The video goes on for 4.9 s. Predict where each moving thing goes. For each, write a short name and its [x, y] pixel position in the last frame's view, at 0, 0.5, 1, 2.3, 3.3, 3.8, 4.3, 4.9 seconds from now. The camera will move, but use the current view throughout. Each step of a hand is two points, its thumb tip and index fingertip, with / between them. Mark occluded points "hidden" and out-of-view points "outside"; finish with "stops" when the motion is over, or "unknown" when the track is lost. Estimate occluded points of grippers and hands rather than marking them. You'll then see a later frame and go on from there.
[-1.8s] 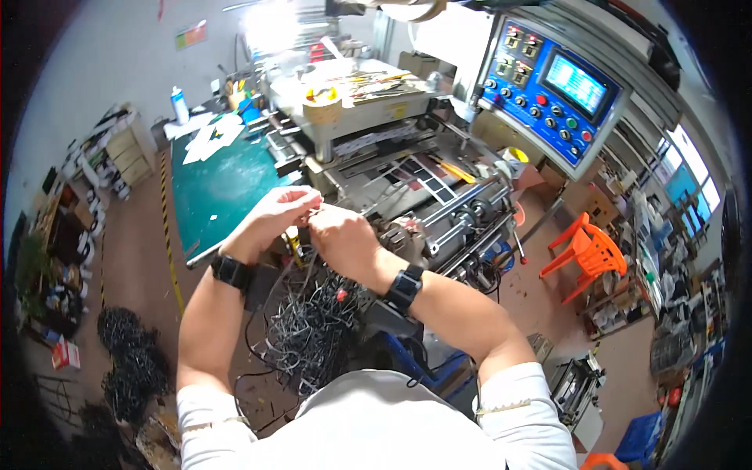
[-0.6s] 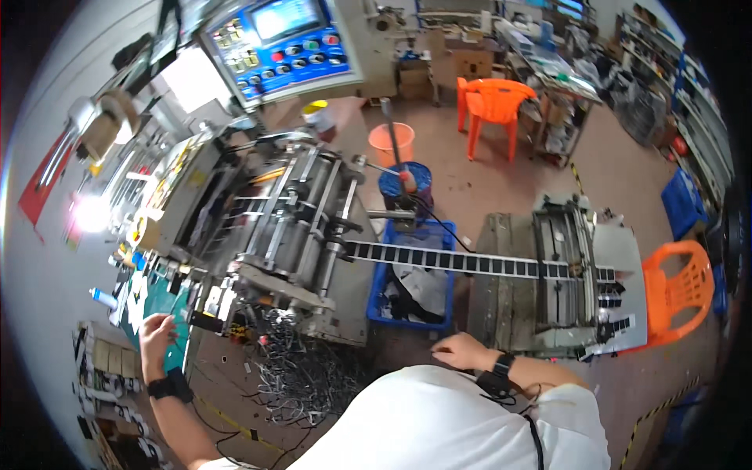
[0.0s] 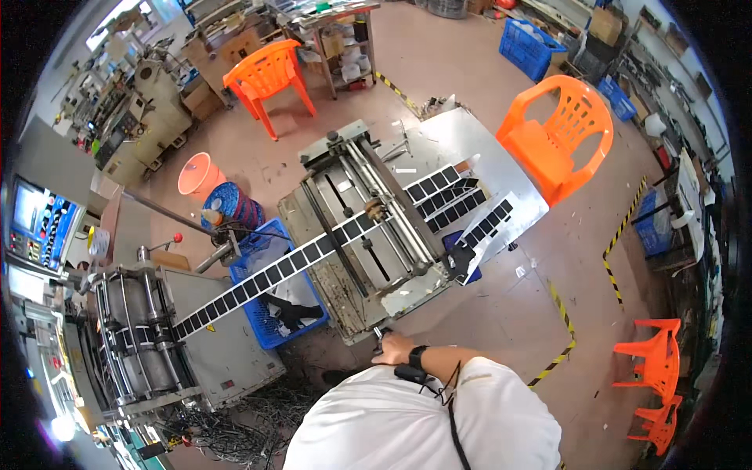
left hand: [128, 469]/outside [113, 459]/[114, 460] [111, 460]/[111, 459] unknown
right hand: [375, 361]/[390, 346] [371, 356]/[381, 346] [372, 359]/[383, 346] [374, 360]/[383, 344] [119, 409]/[121, 406] [129, 422]/[129, 418] [131, 436]/[126, 436] [133, 447]/[131, 452]

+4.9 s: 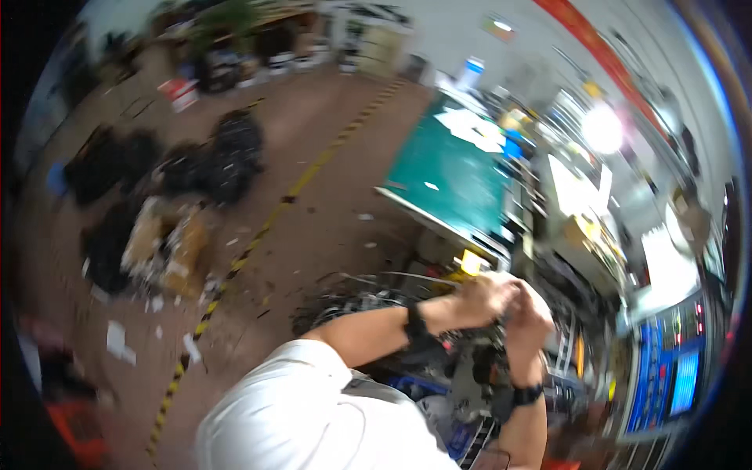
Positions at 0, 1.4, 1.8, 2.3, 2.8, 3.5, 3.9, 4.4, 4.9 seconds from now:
ladder-shaped waste strip: [429, 280] [484, 301] [535, 265] hidden hidden hidden hidden hidden hidden
left hand: [512, 296]/[518, 284] [396, 231]/[395, 235] [537, 251]/[534, 252] [543, 268]/[540, 269] [547, 285]/[544, 279] unknown
right hand: [522, 304]/[523, 285] [524, 299]/[525, 295] [515, 281]/[517, 282] [509, 276]/[517, 277] [473, 451]/[475, 446] outside stops

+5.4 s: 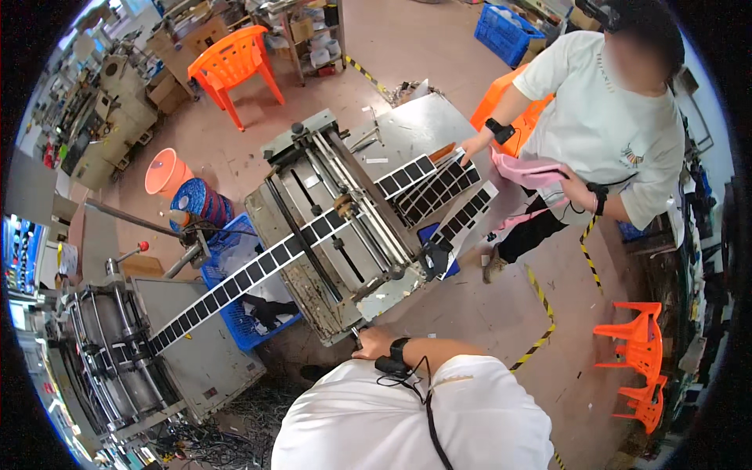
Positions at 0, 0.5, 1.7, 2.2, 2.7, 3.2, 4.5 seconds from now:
left hand: outside/[125, 467] outside unknown
right hand: [354, 355]/[367, 343] [286, 384]/[279, 369] [115, 443]/[115, 439] [128, 455]/[126, 452] [134, 469]/[131, 469] outside [120, 445]/[119, 443]

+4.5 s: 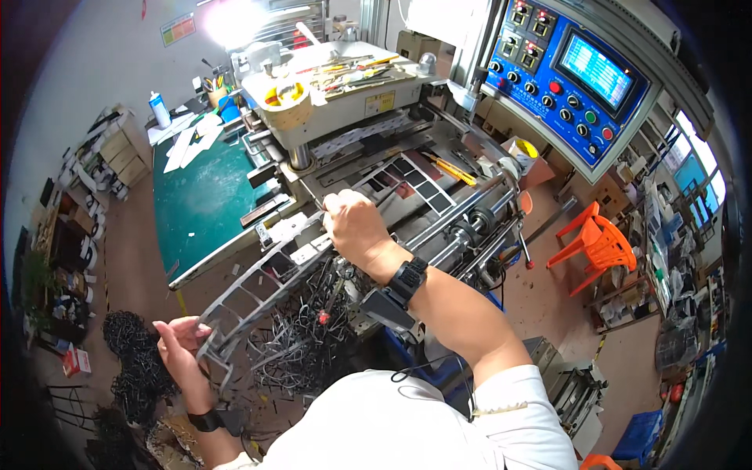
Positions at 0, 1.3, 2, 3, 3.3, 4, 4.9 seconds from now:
ladder-shaped waste strip: [261, 282] [278, 275] [274, 260] [261, 277] [274, 253] [314, 239] [298, 266]
left hand: [159, 324]/[194, 326] [259, 255]/[270, 262] [208, 254]/[227, 265] [200, 306]/[202, 297] [264, 270]/[260, 252] [265, 257]/[280, 263] [220, 324]/[234, 327]
right hand: [327, 215]/[329, 212] [298, 260]/[276, 241] [325, 212]/[330, 191] [312, 236]/[300, 222] [308, 247]/[287, 233] [354, 196]/[351, 190] [342, 213]/[346, 201]

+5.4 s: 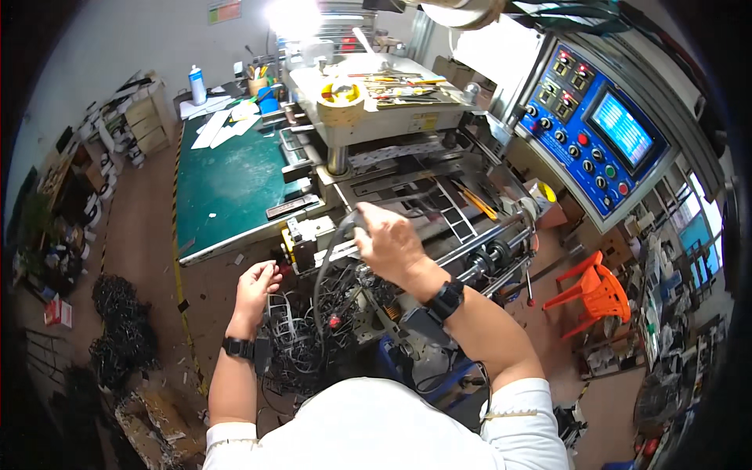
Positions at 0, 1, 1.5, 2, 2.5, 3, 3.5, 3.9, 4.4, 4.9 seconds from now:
ladder-shaped waste strip: [325, 268] [292, 285] [291, 320] [284, 317] [325, 309] hidden hidden hidden hidden hidden
tangled bundle of black scrap strips: [305, 341] [304, 348] [303, 352] [310, 353] [323, 334] [307, 345] [294, 344] stops
left hand: [271, 266]/[277, 264] [284, 262]/[285, 258] [290, 258]/[293, 257] [287, 282]/[292, 280] [266, 338]/[274, 340] [231, 374]/[237, 383] [216, 395]/[216, 400] [164, 374]/[166, 376] [159, 395]/[163, 399] [134, 303]/[136, 310]
right hand: [357, 230]/[362, 209] [312, 260]/[320, 210] [301, 270]/[304, 228] [281, 289]/[277, 237] [327, 299]/[319, 287] [349, 396]/[343, 384] outside/[286, 450] [225, 424]/[221, 414] [257, 406]/[262, 401] [241, 315]/[245, 313]

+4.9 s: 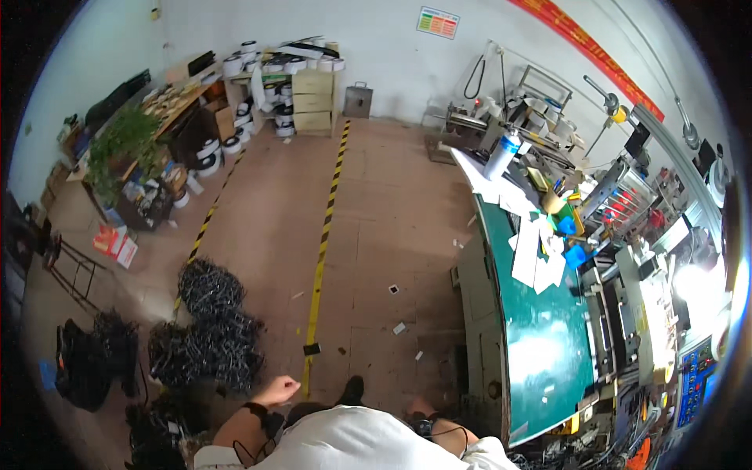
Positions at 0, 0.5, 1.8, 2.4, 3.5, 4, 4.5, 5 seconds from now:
left hand: [298, 385]/[296, 392] [250, 302]/[248, 305] [377, 193]/[376, 197] [376, 220]/[377, 222] [427, 450]/[423, 443] outside [569, 449]/[570, 431] [567, 442]/[563, 443]
right hand: [406, 407]/[407, 404] [386, 321]/[389, 324] [365, 293]/[361, 301] [293, 290]/[287, 293] [264, 451]/[258, 447] outside outside outside

